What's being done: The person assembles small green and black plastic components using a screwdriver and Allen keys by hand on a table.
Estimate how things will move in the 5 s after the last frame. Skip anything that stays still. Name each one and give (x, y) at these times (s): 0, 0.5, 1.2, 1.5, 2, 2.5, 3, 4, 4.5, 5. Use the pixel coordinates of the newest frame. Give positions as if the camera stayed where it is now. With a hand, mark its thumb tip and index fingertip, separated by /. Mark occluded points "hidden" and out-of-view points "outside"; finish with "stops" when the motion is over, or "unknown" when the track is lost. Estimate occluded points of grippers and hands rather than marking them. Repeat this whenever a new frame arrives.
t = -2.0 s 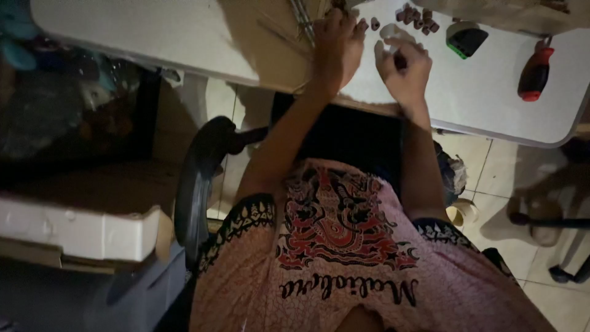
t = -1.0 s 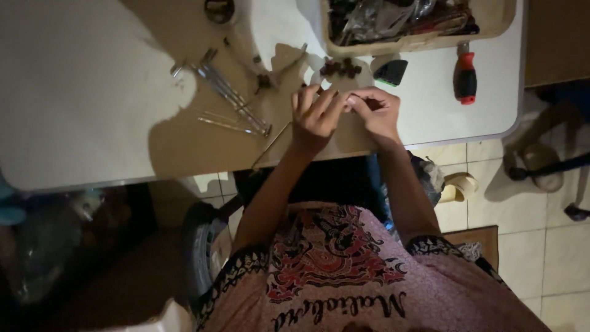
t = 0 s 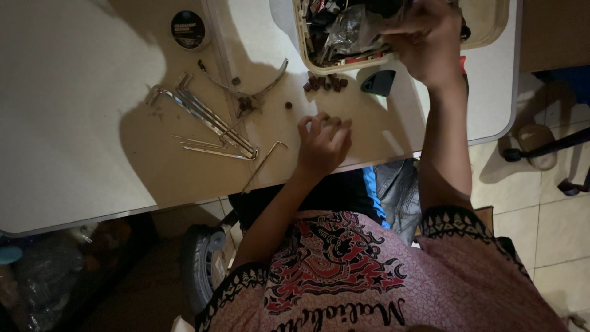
green and black hex key holder: (378, 83) (378, 83) (378, 83) (378, 83) (378, 83) (378, 83) (383, 67) (324, 135) (301, 159) (254, 184)
left hand: (347, 132)/(347, 121) (261, 87)/(254, 73) (310, 78)/(311, 55) (355, 96)/(361, 76) (343, 123)/(347, 110) (338, 131)/(341, 120) (337, 144)/(341, 132) (315, 143)/(300, 106) (323, 169)/(306, 140) (277, 186)/(270, 171)
right hand: (388, 32)/(385, 26) (380, 57)/(377, 50) (360, 88)/(360, 85) (362, 88)/(356, 87) (399, 22)/(399, 22) unknown

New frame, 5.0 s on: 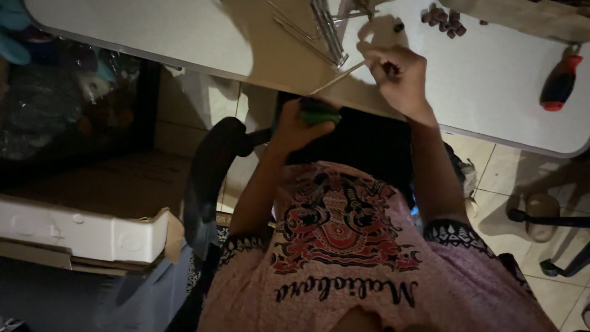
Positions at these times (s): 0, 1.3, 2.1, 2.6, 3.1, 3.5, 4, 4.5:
green and black hex key holder: (319, 113) (348, 63) (382, 64) (389, 62) (386, 62) (387, 64) (395, 62) (390, 61)
small silver hex key: (349, 16) (393, 41) (413, 46) (424, 44) (424, 50) (421, 46) (405, 47) (388, 72)
left hand: (333, 128)/(335, 109) (338, 34)/(371, 54) (375, 33)/(392, 64) (382, 31)/(396, 65) (372, 33)/(392, 67) (375, 34)/(402, 56) (382, 34)/(404, 50) (377, 31)/(402, 33)
right hand: (371, 62)/(368, 54) (429, 14)/(434, 12) (434, 24)/(438, 28) (440, 28)/(448, 32) (476, 17)/(467, 24) (446, 27)/(445, 31) (421, 34)/(420, 33) (426, 52)/(407, 41)

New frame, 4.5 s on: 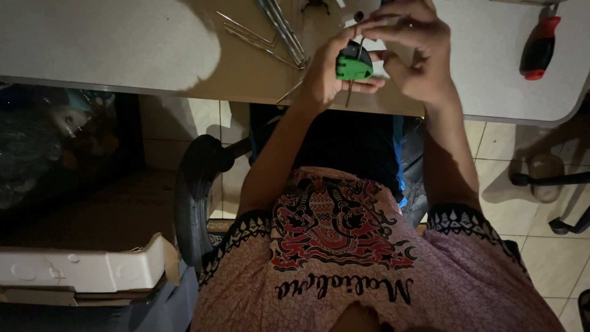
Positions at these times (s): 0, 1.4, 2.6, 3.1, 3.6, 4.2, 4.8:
green and black hex key holder: (354, 62) (346, 61) (364, 46) (359, 52) stops
thin silver hex key: (245, 29) (245, 29) hidden (313, 28) (348, 28) (353, 28) (355, 28)
left hand: (342, 31)/(369, 28) (328, 44)/(346, 16) (268, 31)/(261, 22) (331, 30)/(331, 19) (331, 0)/outside outside/(345, 2) outside/(352, 5)
right hand: (392, 46)/(371, 39) (341, 72)/(348, 45) (364, 56)/(373, 34) (359, 63)/(365, 38) stops

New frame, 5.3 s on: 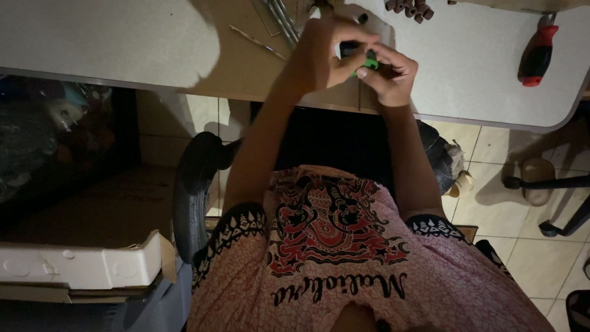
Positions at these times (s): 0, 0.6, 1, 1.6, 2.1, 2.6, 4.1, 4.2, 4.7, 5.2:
green and black hex key holder: (361, 59) (362, 53) (365, 52) (363, 52) (362, 56) (356, 65) (355, 71) (359, 71) (358, 69) (353, 70)
short silver hex key: hidden hidden hidden hidden hidden (331, 62) (359, 62) (361, 69) (362, 93) (366, 98)
left hand: (363, 48)/(371, 40) (350, 63)/(359, 35) (277, 34)/(277, 13) (286, 36)/(287, 23) (288, 26)/(285, 12) (336, 35)/(344, 22) (355, 44)/(361, 33) (355, 59)/(366, 49) (360, 80)/(370, 55) (352, 63)/(355, 55)
right hand: (360, 67)/(367, 45) (366, 64)/(371, 43) (370, 61)/(374, 42) (369, 60)/(373, 41) (366, 64)/(373, 43) (359, 74)/(365, 50) (354, 81)/(362, 57) (356, 79)/(365, 54) stops

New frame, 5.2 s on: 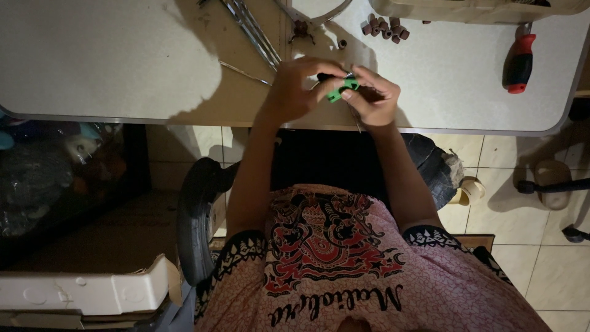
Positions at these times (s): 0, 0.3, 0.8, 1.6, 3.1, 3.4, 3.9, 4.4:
green and black hex key holder: (341, 87) (341, 86) (338, 88) (378, 87) (310, 71) (339, 72) (346, 76) (349, 77)
long silver hex key: (292, 103) (292, 103) (292, 103) (292, 103) (357, 75) (397, 52) (387, 54) (383, 56)
left hand: (339, 80)/(341, 73) (342, 88)/(344, 75) (343, 82)/(342, 75) (386, 95)/(378, 73) (287, 67)/(308, 38) (320, 60)/(349, 41) (332, 64)/(358, 52) (335, 64)/(361, 51)
right hand: (345, 92)/(352, 70) (344, 94)/(352, 72) (342, 96)/(350, 73) (398, 87)/(398, 79) (385, 58)/(383, 59) (464, 7)/(461, 12) (444, 11)/outside (435, 13)/(427, 22)

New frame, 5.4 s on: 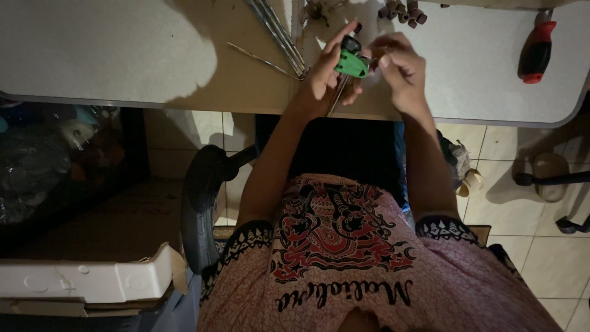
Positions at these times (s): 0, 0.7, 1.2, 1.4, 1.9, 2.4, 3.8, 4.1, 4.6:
green and black hex key holder: (351, 58) (377, 52) (377, 51) (375, 52) (363, 79) (359, 93) (368, 87) (362, 83) (352, 85)
long silver hex key: (342, 89) (366, 90) (363, 93) (363, 95) (371, 106) (372, 116) (374, 115) (371, 115) (364, 114)
medium silver hex key: (262, 61) (262, 61) (282, 64) (291, 66) (321, 70) (355, 67) (370, 113) (366, 114) (358, 114)
left hand: (332, 49)/(352, 26) (316, 76)/(313, 59) (280, 64)/(282, 62) (278, 70)/(279, 67) (294, 44)/(295, 36) (328, 25)/(337, 19) (366, 88)/(379, 70) (379, 86)/(385, 65) (369, 89)/(372, 78)
right hand: (380, 56)/(367, 54) (386, 65)/(381, 51) (387, 55)/(382, 52) (388, 60)/(383, 54) (375, 83)/(376, 75) (371, 98)/(372, 84) (378, 87)/(376, 79) (373, 89)/(373, 81) (364, 92)/(367, 84)

